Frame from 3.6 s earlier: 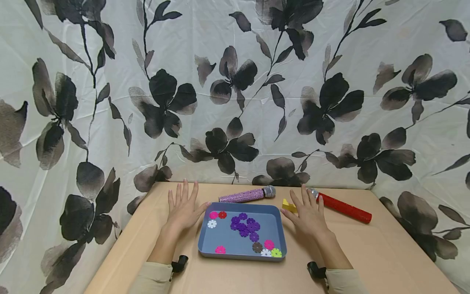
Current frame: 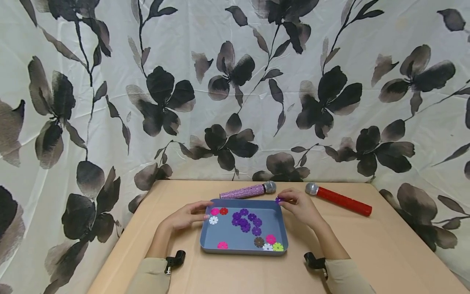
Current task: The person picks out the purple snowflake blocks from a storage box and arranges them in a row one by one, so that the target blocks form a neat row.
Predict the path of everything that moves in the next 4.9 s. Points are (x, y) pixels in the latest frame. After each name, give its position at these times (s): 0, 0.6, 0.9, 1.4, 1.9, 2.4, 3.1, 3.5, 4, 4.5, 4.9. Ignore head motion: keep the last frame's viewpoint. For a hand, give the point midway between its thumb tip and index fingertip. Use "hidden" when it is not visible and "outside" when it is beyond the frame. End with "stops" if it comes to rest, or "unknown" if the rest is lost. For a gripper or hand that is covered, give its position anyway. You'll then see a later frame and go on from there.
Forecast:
purple snowflake block: (278, 200) (287, 204) (289, 212) (291, 220) stops
right hand: (278, 202) (287, 206) (290, 213) (289, 222) (289, 223) (287, 206) (267, 208) (255, 216) (254, 221) (254, 224) (254, 225)

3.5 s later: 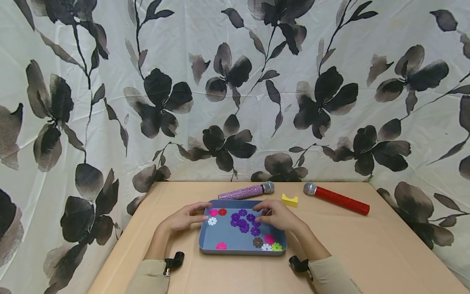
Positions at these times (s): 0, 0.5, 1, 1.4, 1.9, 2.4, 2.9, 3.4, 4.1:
purple snowflake block: (256, 223) (256, 223) (256, 223) (256, 223) (256, 222) (259, 217) (268, 208) (283, 206) (298, 216)
right hand: (254, 216) (252, 221) (253, 225) (253, 225) (255, 225) (256, 218) (266, 209) (283, 207) (297, 217)

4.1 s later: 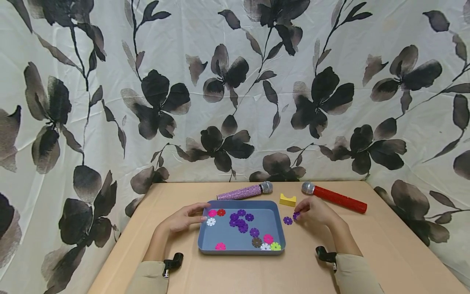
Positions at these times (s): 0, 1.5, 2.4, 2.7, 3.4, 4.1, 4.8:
purple snowflake block: (254, 233) (254, 233) (254, 233) (254, 233) (254, 233) (255, 232) (258, 224)
right hand: (295, 216) (293, 207) (265, 206) (256, 212) (250, 229) (253, 233) (254, 225)

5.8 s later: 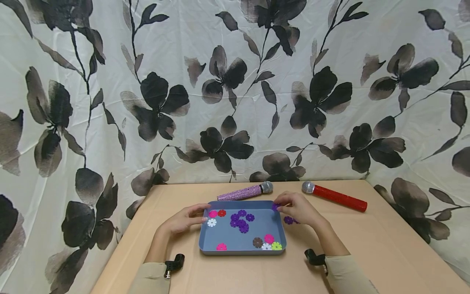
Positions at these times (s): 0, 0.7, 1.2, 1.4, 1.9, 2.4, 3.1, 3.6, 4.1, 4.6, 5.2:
purple snowflake block: (276, 207) (292, 203) (299, 207) (302, 209) (307, 217) stops
right hand: (275, 208) (292, 204) (300, 208) (304, 210) (307, 218) (306, 221) (303, 197) (285, 192) (260, 203) (244, 215) (238, 224)

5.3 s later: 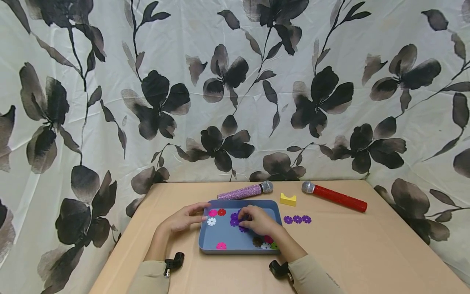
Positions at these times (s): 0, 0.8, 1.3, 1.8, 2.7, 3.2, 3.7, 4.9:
purple snowflake block: (241, 222) (241, 220) (258, 207) (272, 200) (291, 197) (299, 199) (307, 204) (316, 216)
right hand: (238, 224) (239, 222) (255, 208) (271, 200) (291, 198) (299, 199) (308, 204) (315, 217)

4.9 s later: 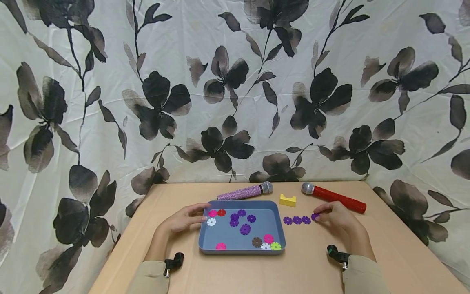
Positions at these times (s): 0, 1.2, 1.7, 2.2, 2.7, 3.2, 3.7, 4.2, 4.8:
right hand: (315, 217) (310, 209) (298, 200) (283, 198) (268, 201) (248, 211) (242, 222) (241, 231) (242, 234)

